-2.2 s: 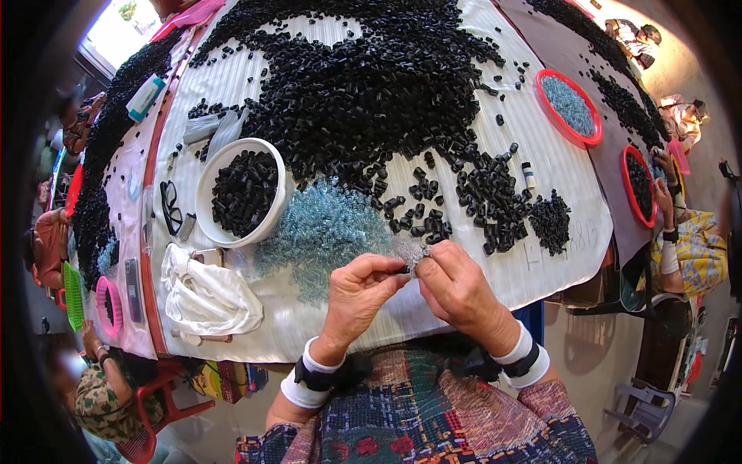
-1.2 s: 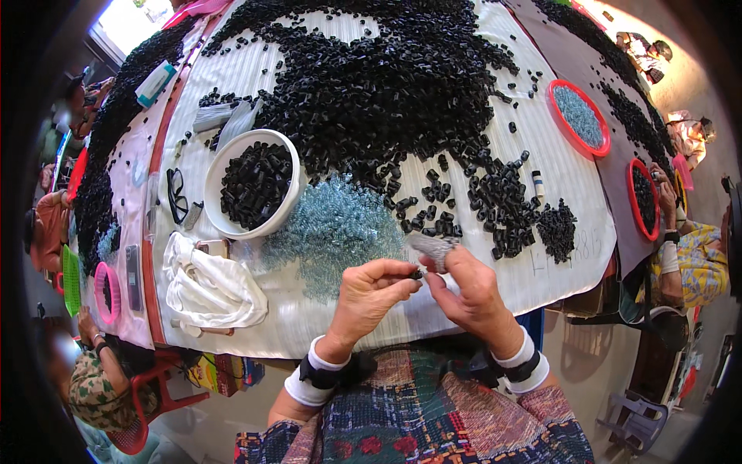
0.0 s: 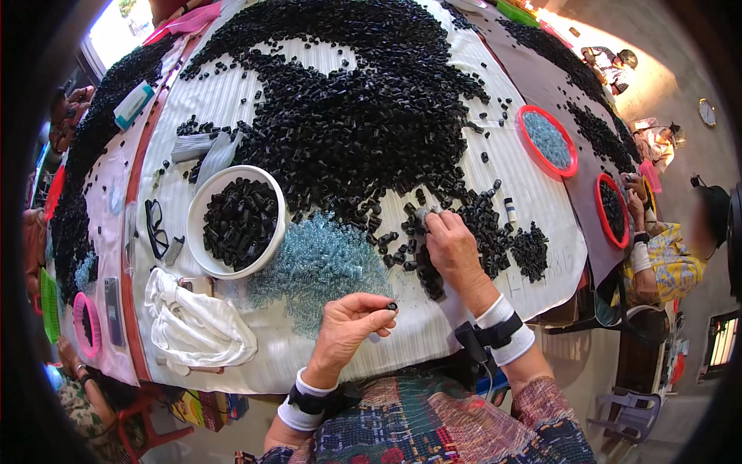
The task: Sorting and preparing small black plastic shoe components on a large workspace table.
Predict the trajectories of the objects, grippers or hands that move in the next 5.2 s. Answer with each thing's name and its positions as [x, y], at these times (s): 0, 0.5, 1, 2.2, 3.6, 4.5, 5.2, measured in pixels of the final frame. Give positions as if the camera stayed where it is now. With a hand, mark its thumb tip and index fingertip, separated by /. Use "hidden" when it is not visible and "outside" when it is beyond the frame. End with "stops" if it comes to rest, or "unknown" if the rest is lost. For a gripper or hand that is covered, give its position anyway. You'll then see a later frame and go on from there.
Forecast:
bundle of thin gray translucent tubes: [424, 217] [423, 226] [424, 236] [430, 286] [412, 290] stops
small black plastic cap: [392, 306] [394, 301] [396, 297] [410, 300] stops
left hand: [387, 313]/[389, 303] [390, 309]/[390, 299] [392, 305]/[392, 295] [407, 310]/[404, 298] [402, 306]/[404, 303] [402, 308]/[406, 308] [406, 306]/[407, 308]
right hand: [433, 231]/[428, 221] [436, 242]/[428, 233] [438, 248]/[432, 239] [419, 298]/[421, 282] [397, 319]/[415, 306] [401, 316]/[420, 310] [403, 315]/[420, 308]

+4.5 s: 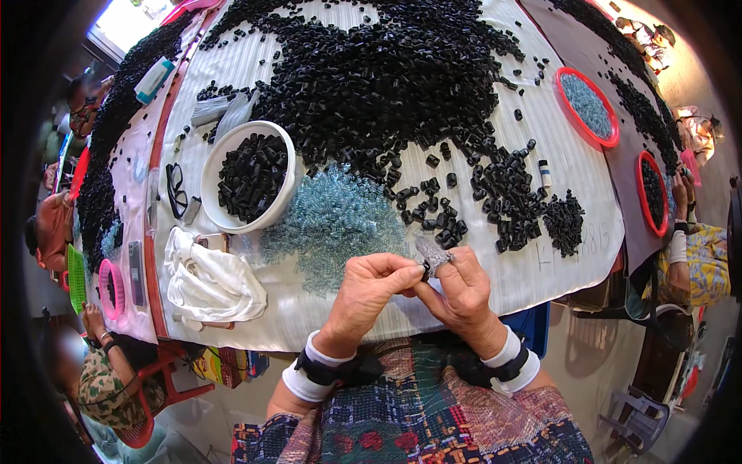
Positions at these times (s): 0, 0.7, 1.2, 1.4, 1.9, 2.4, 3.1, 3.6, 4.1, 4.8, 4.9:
bundle of thin gray translucent tubes: [432, 252] [434, 250] [436, 250] [439, 244] [445, 249] [453, 255] [437, 259] [437, 244] [423, 242] [432, 243] [431, 242]
small black plastic cap: [424, 270] [427, 267] [426, 268] [427, 266] [425, 269] [428, 269] [425, 269] [422, 255] stops
left hand: [416, 270]/[422, 271] [420, 268]/[423, 271] [422, 274]/[424, 269] [422, 271]/[425, 266] [419, 278]/[421, 264] [422, 278]/[425, 266] [422, 277]/[424, 269] [418, 262]/[421, 256] stops
right hand: [416, 278]/[436, 273] [418, 278]/[436, 271] [432, 266]/[431, 256] [432, 263]/[429, 243] [436, 270]/[434, 248] [440, 267]/[445, 250] [439, 265]/[433, 254] [431, 267]/[433, 251] [410, 275]/[423, 257] [420, 272]/[437, 263] [418, 270]/[435, 263]

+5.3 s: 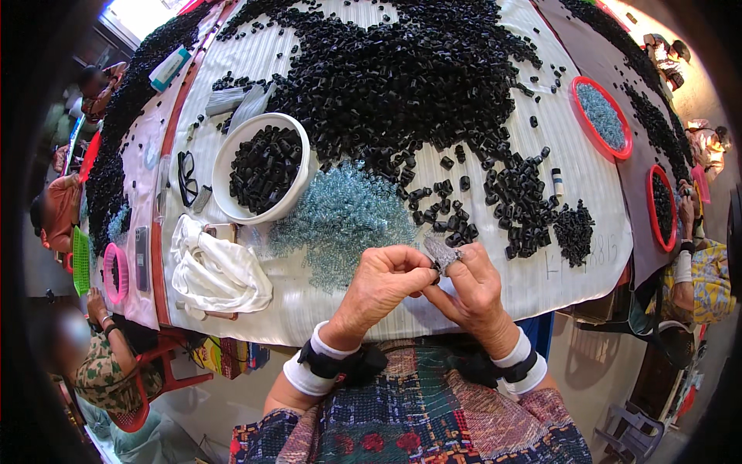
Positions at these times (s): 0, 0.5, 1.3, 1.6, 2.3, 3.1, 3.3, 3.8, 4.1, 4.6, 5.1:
bundle of thin gray translucent tubes: [441, 252] [441, 260] [438, 270] [450, 263] [443, 275] [478, 236] [484, 226] [439, 219] [458, 218] [430, 188] [402, 227]
small black plastic cap: [436, 270] [438, 281] [437, 290] [443, 283] hidden hidden hidden hidden hidden hidden hidden
left hand: [430, 271]/[430, 272] [433, 280]/[434, 284] [433, 284]/[433, 289] [422, 266]/[435, 276] [436, 293]/[440, 299] [321, 311]/[358, 284] outside unknown
right hand: [425, 283]/[448, 274] [427, 290]/[447, 279] [426, 293]/[446, 290] [432, 287]/[456, 287] [430, 303]/[451, 296] [472, 261]/[479, 252] [479, 248]/[485, 236] [446, 239]/[445, 228] [462, 238]/[462, 223] [440, 211]/[433, 193] [406, 264]/[406, 242]

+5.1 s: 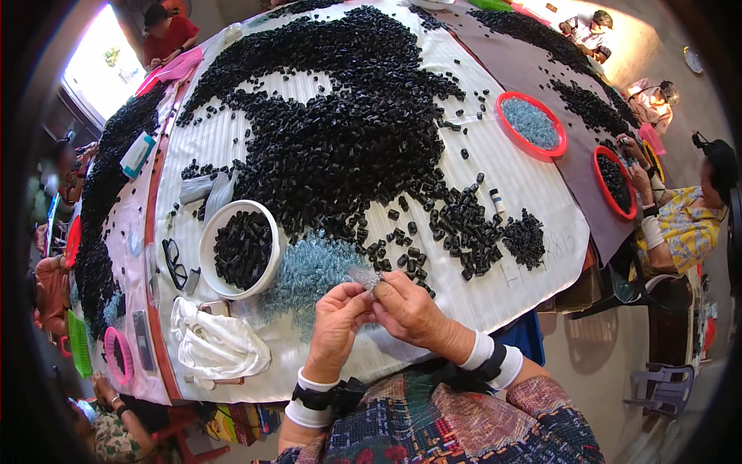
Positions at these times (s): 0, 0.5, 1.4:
bundle of thin gray translucent tubes: [365, 278] [389, 224] [390, 270]
left hand: [362, 293]/[365, 288] [352, 302]/[357, 294] [347, 304]/[350, 295]
right hand: [376, 307]/[371, 289] [402, 234]/[395, 227] [401, 286]/[395, 277]

